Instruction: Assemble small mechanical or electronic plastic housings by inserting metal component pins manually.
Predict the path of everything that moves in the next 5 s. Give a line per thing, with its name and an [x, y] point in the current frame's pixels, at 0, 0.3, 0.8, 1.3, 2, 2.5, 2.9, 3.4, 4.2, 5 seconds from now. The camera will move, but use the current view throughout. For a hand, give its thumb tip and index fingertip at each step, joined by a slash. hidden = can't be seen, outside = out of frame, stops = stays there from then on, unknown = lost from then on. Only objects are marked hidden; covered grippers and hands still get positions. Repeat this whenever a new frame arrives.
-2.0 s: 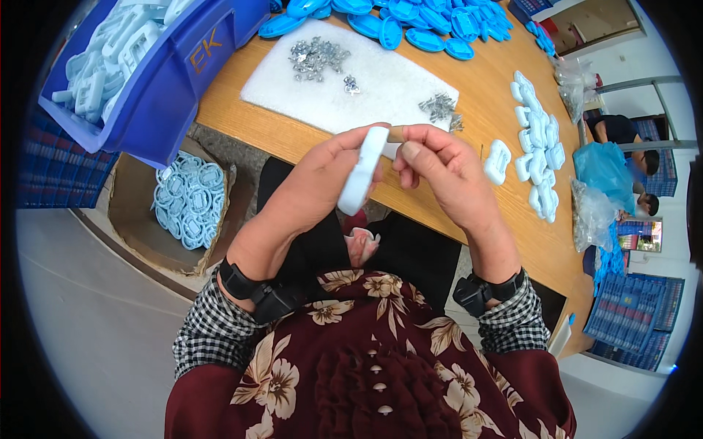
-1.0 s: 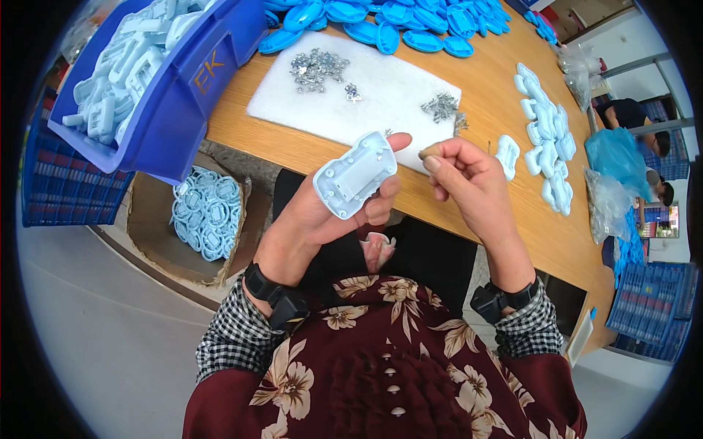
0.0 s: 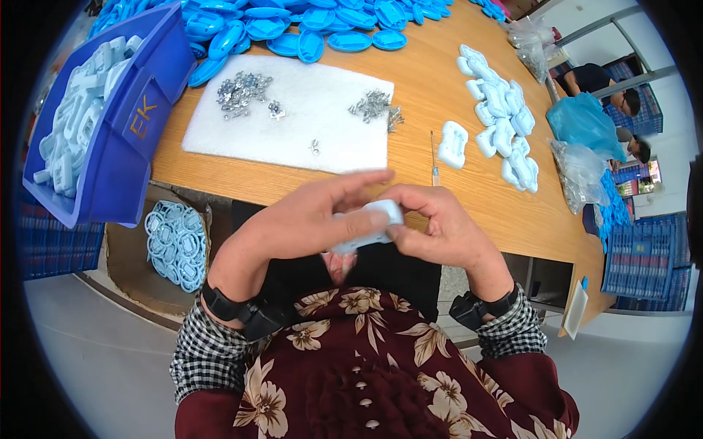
light blue plastic housing: [368, 225] [349, 201] [329, 191] [326, 184] [325, 182] [326, 176] [323, 178] [334, 186] [345, 196] [319, 213]
small metal spring contact: hidden hidden hidden hidden [369, 148] [362, 179] [358, 167] [340, 163] hidden hidden
left hand: [375, 214]/[390, 191] [357, 187]/[376, 177] [315, 150]/[360, 157] [299, 142]/[354, 149] [309, 144]/[353, 146] [353, 172]/[348, 145] [329, 155]/[347, 143] [314, 144]/[356, 164] [328, 161]/[353, 155] [318, 181]/[351, 197]
right hand: [390, 229]/[380, 207] [416, 145]/[418, 137] [414, 130]/[421, 126] [379, 133]/[384, 130] [378, 149]/[381, 149] [369, 175]/[375, 175] [364, 169]/[365, 169] [354, 166]/[357, 158] [356, 167]/[356, 166] [350, 189]/[356, 184]

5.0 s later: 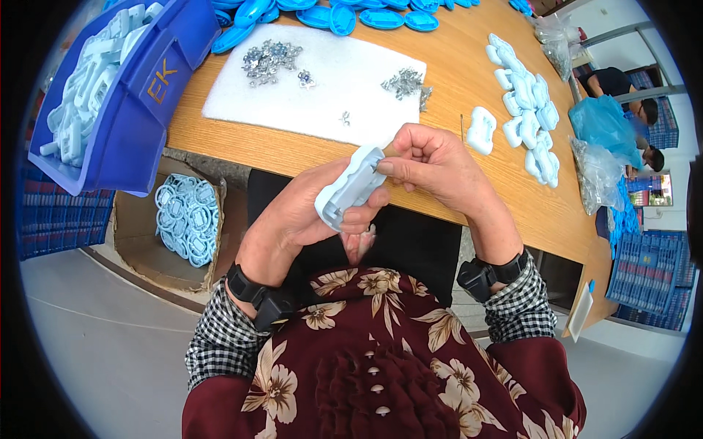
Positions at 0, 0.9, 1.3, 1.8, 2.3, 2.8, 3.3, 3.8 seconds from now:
light blue plastic housing: [350, 187] [258, 170] [268, 164] [266, 164] [269, 166] [265, 166] [294, 131] [318, 144]
left hand: [352, 153]/[386, 173] [234, 150]/[275, 133] [234, 138]/[286, 123] [235, 139]/[282, 118] [243, 135]/[289, 122] [260, 142]/[289, 124] [313, 119]/[316, 95] [336, 137]/[343, 110]
right hand: [385, 165]/[390, 161] [331, 92]/[340, 88] [331, 98]/[339, 98] [374, 92]/[379, 88] [314, 71]/[317, 64] [326, 71]/[328, 67] [345, 122]/[335, 99] [368, 145]/[364, 128]

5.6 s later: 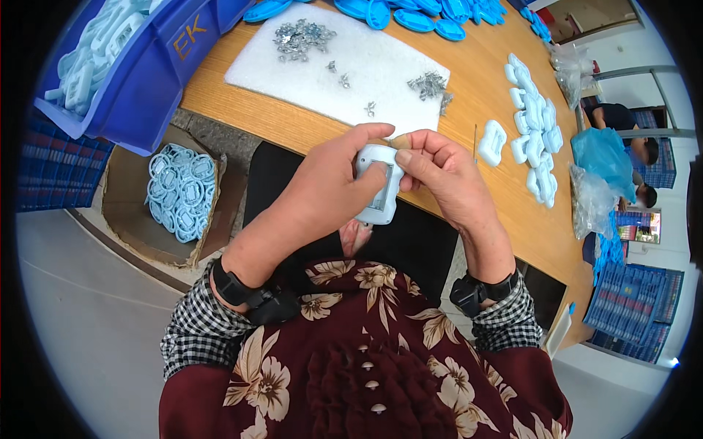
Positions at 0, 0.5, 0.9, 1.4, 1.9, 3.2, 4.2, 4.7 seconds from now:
light blue plastic housing: [378, 183] [364, 188] [359, 189] [352, 190] [210, 129] hidden hidden hidden
light blue plastic housing: [492, 143] [492, 143] [492, 143] [492, 143] [492, 143] [510, 147] [336, 109] [331, 154]
left hand: [375, 167]/[383, 140] [373, 161]/[401, 173] [362, 153]/[398, 176] [362, 154]/[411, 172] [175, 34]/[285, 35] [502, 154]/[492, 131] [333, 102]/[367, 90] [342, 168]/[353, 136]
right hand: [404, 151]/[393, 152] [395, 170]/[394, 161] [391, 174]/[392, 169] [425, 161]/[420, 157] [499, 179]/[493, 181] [495, 196]/[492, 194] [443, 142]/[442, 134] [383, 111]/[383, 105]

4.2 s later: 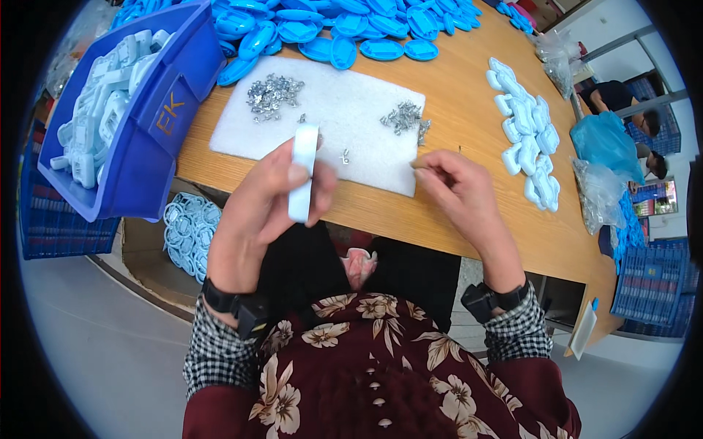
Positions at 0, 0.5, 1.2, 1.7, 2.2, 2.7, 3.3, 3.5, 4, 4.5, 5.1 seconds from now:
light blue plastic housing: [303, 172] [313, 210] [330, 180] [360, 160] [390, 209] [387, 204] [390, 205] [387, 206] [391, 217] [374, 220] [386, 188]
metal double spring contact: [345, 157] [351, 155] [364, 183] [391, 186] [416, 194] [400, 186] hidden hidden hidden hidden hidden
left hand: [296, 170]/[335, 142] [320, 222]/[331, 186] [360, 189]/[352, 154] [331, 127]/[374, 123] [393, 200]/[408, 186] [382, 189]/[395, 173] [381, 188]/[394, 175] [378, 188]/[391, 173] [383, 201]/[398, 180] [378, 197]/[402, 182] [374, 176]/[390, 160]
right hand: [423, 175]/[422, 166] [359, 155]/[360, 148] [375, 191]/[378, 185] [401, 185]/[382, 185] [426, 198]/[408, 177] [411, 195]/[416, 186] [424, 206]/[418, 184] [420, 212]/[413, 191] [410, 200]/[402, 190] [411, 215]/[403, 196] [389, 234]/[407, 200]

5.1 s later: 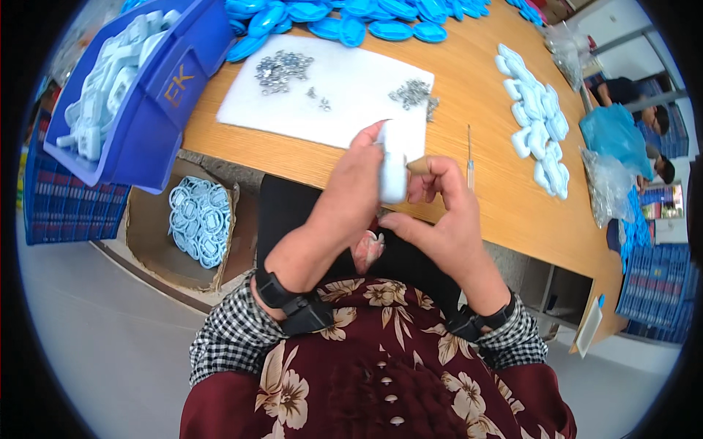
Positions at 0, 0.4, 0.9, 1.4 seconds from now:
light blue plastic housing: [392, 162] [391, 185] [326, 177] [311, 159]
left hand: [380, 148]/[396, 135] [376, 150]/[397, 149] [336, 161]/[357, 145] [320, 144]/[333, 124]
right hand: [395, 205]/[413, 171] [421, 193]/[412, 169] [423, 106]/[420, 98] [317, 77]/[316, 71]

